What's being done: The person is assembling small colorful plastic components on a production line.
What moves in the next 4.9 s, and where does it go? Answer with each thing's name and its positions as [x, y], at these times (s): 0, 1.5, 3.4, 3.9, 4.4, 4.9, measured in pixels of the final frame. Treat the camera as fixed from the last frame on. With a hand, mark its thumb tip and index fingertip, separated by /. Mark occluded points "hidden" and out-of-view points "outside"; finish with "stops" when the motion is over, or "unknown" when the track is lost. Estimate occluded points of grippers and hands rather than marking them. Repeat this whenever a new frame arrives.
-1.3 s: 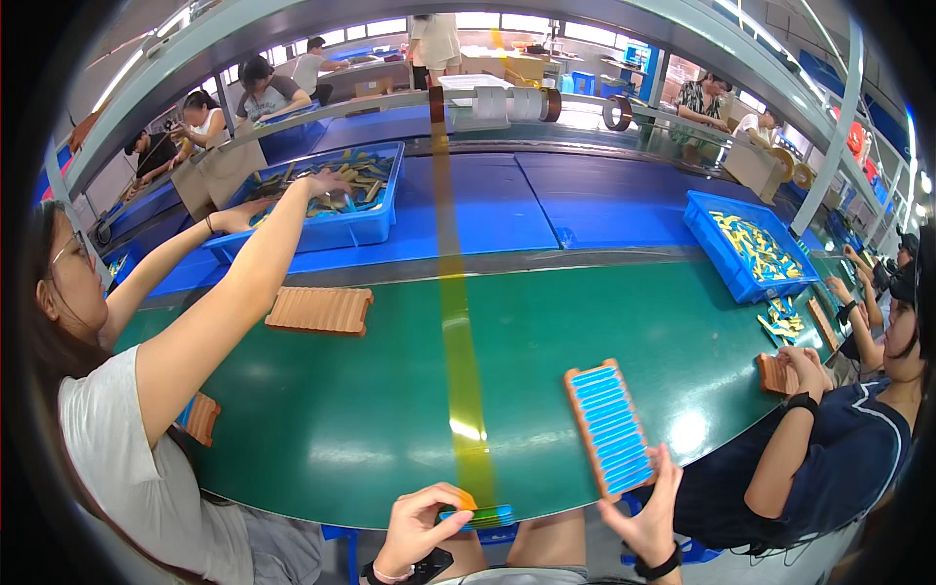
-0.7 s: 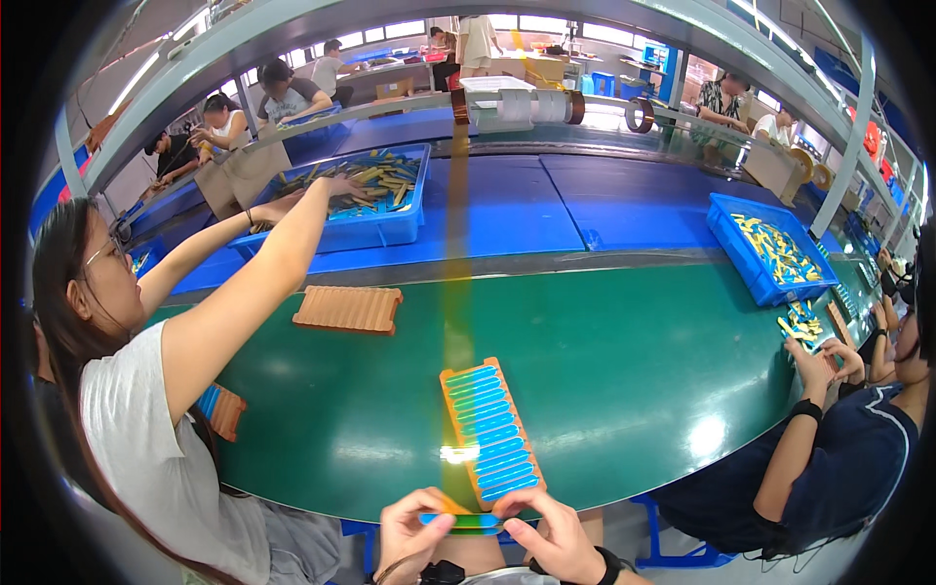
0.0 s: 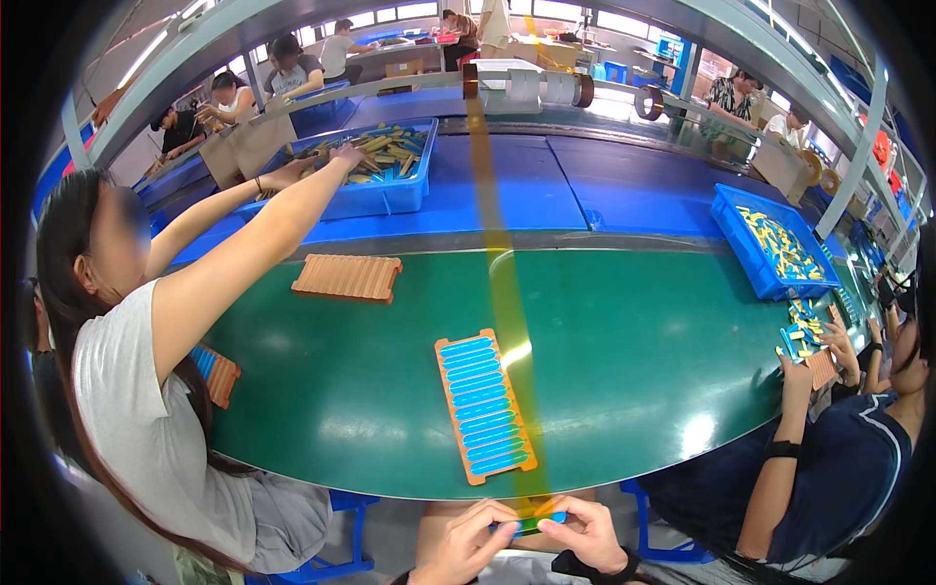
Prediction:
orange slotted tray: [484, 407] [524, 432] [521, 426] [521, 426] [521, 426] [549, 435]
amber tape strip with blue plastic pieces: [532, 524] [532, 526] [517, 426] [528, 426] [525, 426] [479, 411]
left hand: [510, 528]/[509, 518] [508, 513]/[488, 470] [507, 296]/[516, 304] [512, 306]/[516, 318] [510, 320]/[483, 313] [426, 289]/[460, 294]
right hand: [540, 527]/[542, 523] [555, 502]/[577, 496] [512, 481]/[541, 459] [499, 344]/[516, 330] [579, 354]/[595, 333] [507, 412]/[499, 348]

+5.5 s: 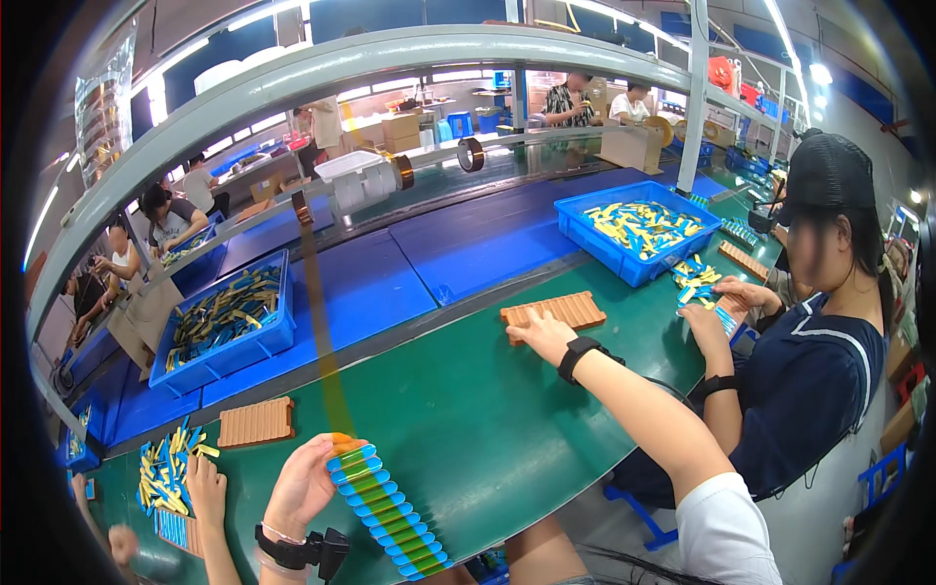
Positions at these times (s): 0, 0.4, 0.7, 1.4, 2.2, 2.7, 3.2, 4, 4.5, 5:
orange slotted tray: [553, 314] [557, 294] stops
amber tape strip with blue plastic pieces: [388, 510] [403, 517] [403, 517] [403, 517] [403, 517] [403, 517] [403, 517] [420, 512] stops
left hand: [326, 442]/[347, 439] [345, 459]/[347, 442] outside/[422, 559] unknown
right hand: [528, 339]/[509, 330] [539, 338]/[518, 310] [437, 445]/[408, 396] [430, 553]/[392, 532] outside outside outside [511, 526]/[504, 519] [496, 506]/[490, 494] [378, 454]/[387, 460]

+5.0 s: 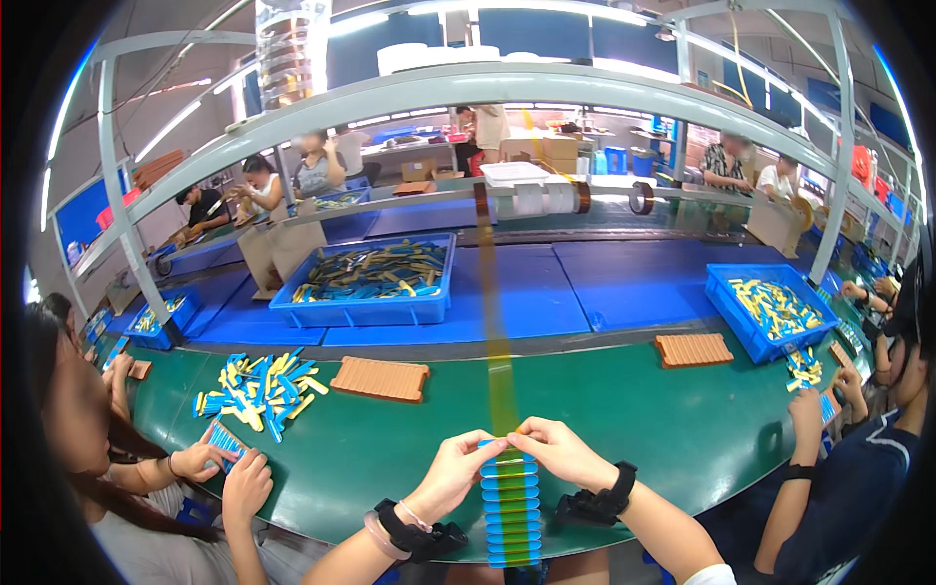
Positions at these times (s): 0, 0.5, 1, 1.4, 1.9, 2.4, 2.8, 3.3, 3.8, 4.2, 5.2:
orange slotted tray: [227, 446] [227, 446] [227, 446] [227, 446] [227, 446] [227, 446] [227, 446] [480, 477] [515, 502] [533, 496] [532, 500]
amber tape strip with blue plastic pieces: [510, 503] [526, 506] [527, 546] [528, 548] [531, 546] [531, 546] [547, 543] [545, 560] outside outside [535, 524]
left hand: [498, 441]/[505, 445] [518, 477]/[521, 478] [521, 544]/[521, 540] [521, 543]/[520, 539] [522, 541]/[523, 537] [516, 541]/[517, 533] [420, 508]/[344, 474] [510, 546]/[436, 501] [504, 575]/[487, 539] [519, 579]/[509, 539] [505, 584]/[515, 581]
right hand: [511, 438]/[512, 447] [534, 472]/[534, 481] [537, 539]/[538, 539] [538, 540]/[539, 541] [540, 540]/[540, 540] [538, 540]/[538, 538] [552, 530]/[545, 531] [553, 559]/[549, 555] [550, 581]/[556, 569] [564, 575]/[580, 565] [584, 542]/[602, 535]

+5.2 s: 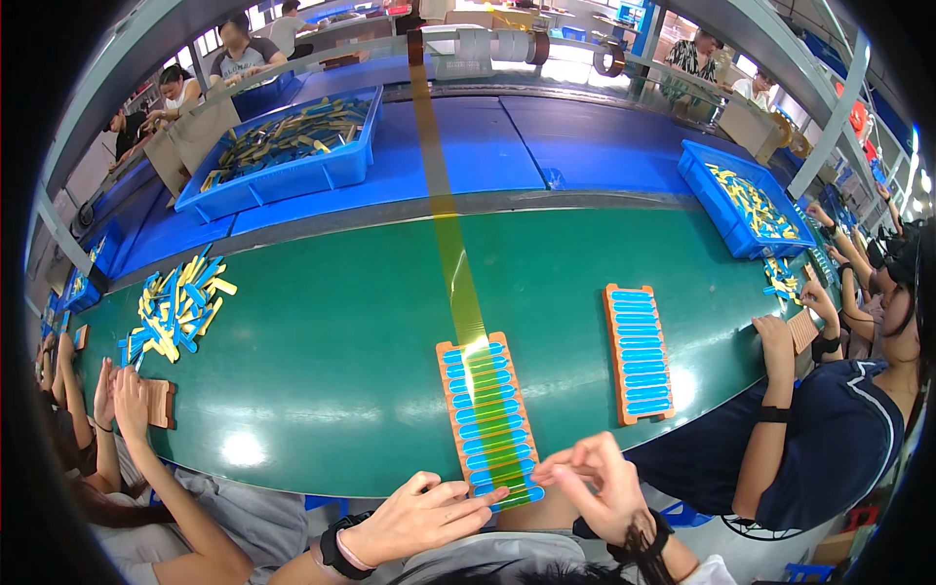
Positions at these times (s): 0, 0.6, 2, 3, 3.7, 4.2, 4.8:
orange slotted tray: [487, 418] [487, 418] [487, 418] [475, 429] [294, 261] stops
orange slotted tray: [638, 354] [638, 354] [638, 354] [638, 354] [638, 354] [566, 378] [465, 368]
amber tape strip with blue plastic pieces: [491, 431] [490, 422] [501, 424] [522, 407] [515, 410] [465, 416] [448, 422]
left hand: [466, 517]/[477, 514] [439, 507]/[454, 499] [469, 274]/[476, 282] [446, 420]/[503, 396] [396, 323]/[378, 289] [432, 354]/[440, 345] [427, 350]/[429, 354]
right hand: [556, 468]/[577, 456] [501, 478]/[533, 460] [456, 333]/[479, 315] [557, 382]/[556, 334] [624, 439]/[693, 379] [551, 461]/[621, 393] [462, 362]/[461, 346]

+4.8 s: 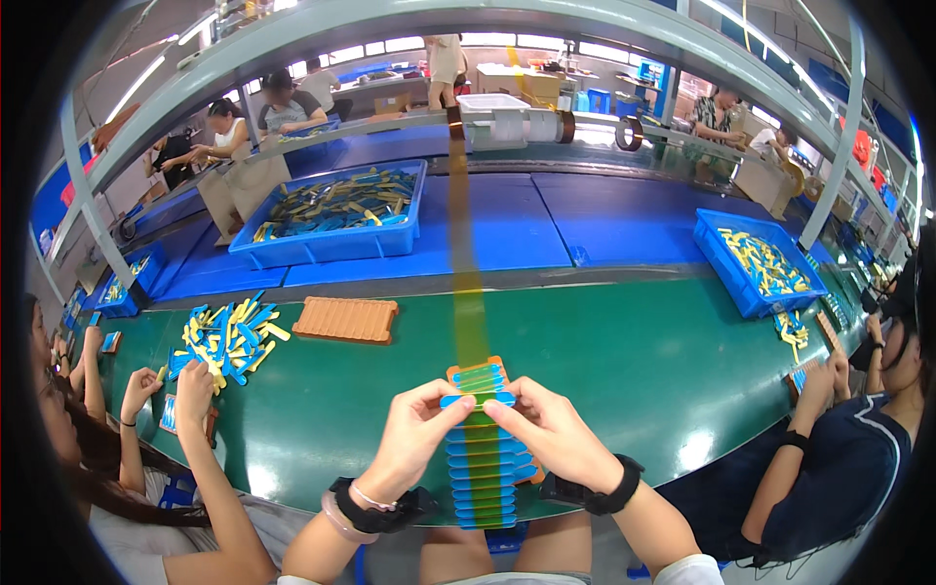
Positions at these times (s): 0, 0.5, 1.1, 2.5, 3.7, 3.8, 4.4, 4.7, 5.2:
orange slotted tray: [494, 417] [494, 417] [493, 425] [514, 460] [514, 460] [514, 460] [514, 460] [539, 465] [603, 370]
amber tape strip with blue plastic pieces: [480, 461] [553, 525] [539, 547] [514, 482] [513, 458] [516, 462] [516, 463] [483, 450] [462, 459]
left hand: [467, 402]/[469, 405] [537, 530]/[533, 521] [497, 504]/[471, 466] [491, 549]/[512, 531] [494, 334]/[504, 339] [496, 337]/[505, 342] [498, 359]/[490, 386] [442, 331]/[478, 334] [438, 387]/[455, 380]
right hand: [495, 412]/[494, 401] [553, 519]/[556, 519] [543, 540]/[551, 537] [562, 520]/[580, 509] [508, 480]/[525, 457] [498, 440]/[515, 415] [558, 398]/[571, 376] [513, 425]/[522, 386] [564, 386]/[542, 376]

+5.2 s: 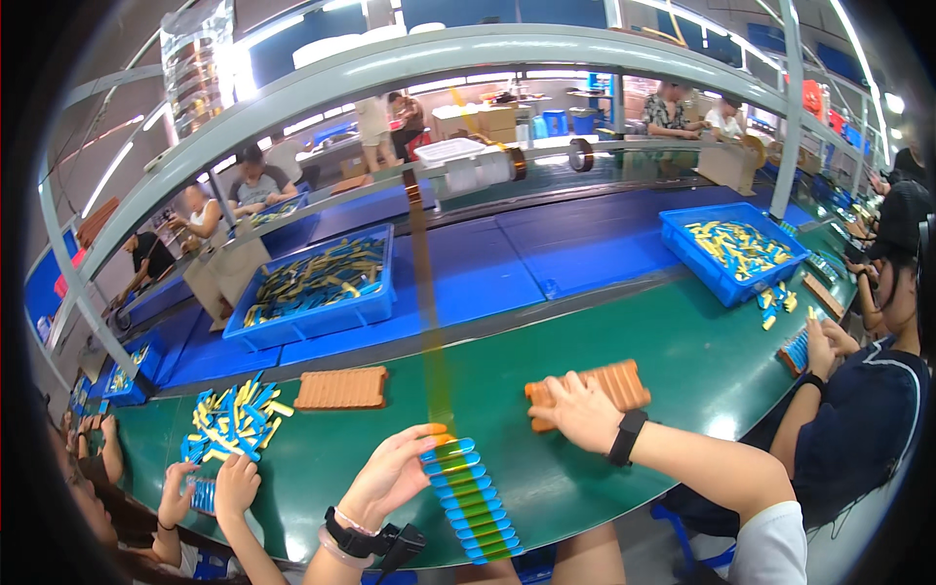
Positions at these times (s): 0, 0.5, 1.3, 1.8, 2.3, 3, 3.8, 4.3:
orange slotted tray: [797, 351] [797, 351] [797, 351] [797, 351] [797, 351] [544, 470] [475, 455] [475, 455]
orange slotted tray: [589, 395] [651, 307] stops
amber tape strip with blue plastic pieces: [469, 500] [483, 497] [511, 494] [499, 499] [480, 498] [444, 512] [495, 498] [589, 565]
left hand: [433, 440]/[450, 430] [456, 452]/[469, 455] [487, 449]/[491, 451] [472, 452]/[474, 453] [448, 448]/[453, 452] [406, 449]/[419, 447] [473, 451]/[475, 456] [534, 565]/[525, 545]
right hand: [559, 416]/[537, 410] [587, 397]/[576, 372] [549, 523]/[548, 480] [543, 523]/[543, 485] [622, 508]/[681, 460] [545, 539]/[596, 466] [485, 440]/[488, 449] [589, 560]/[594, 555]

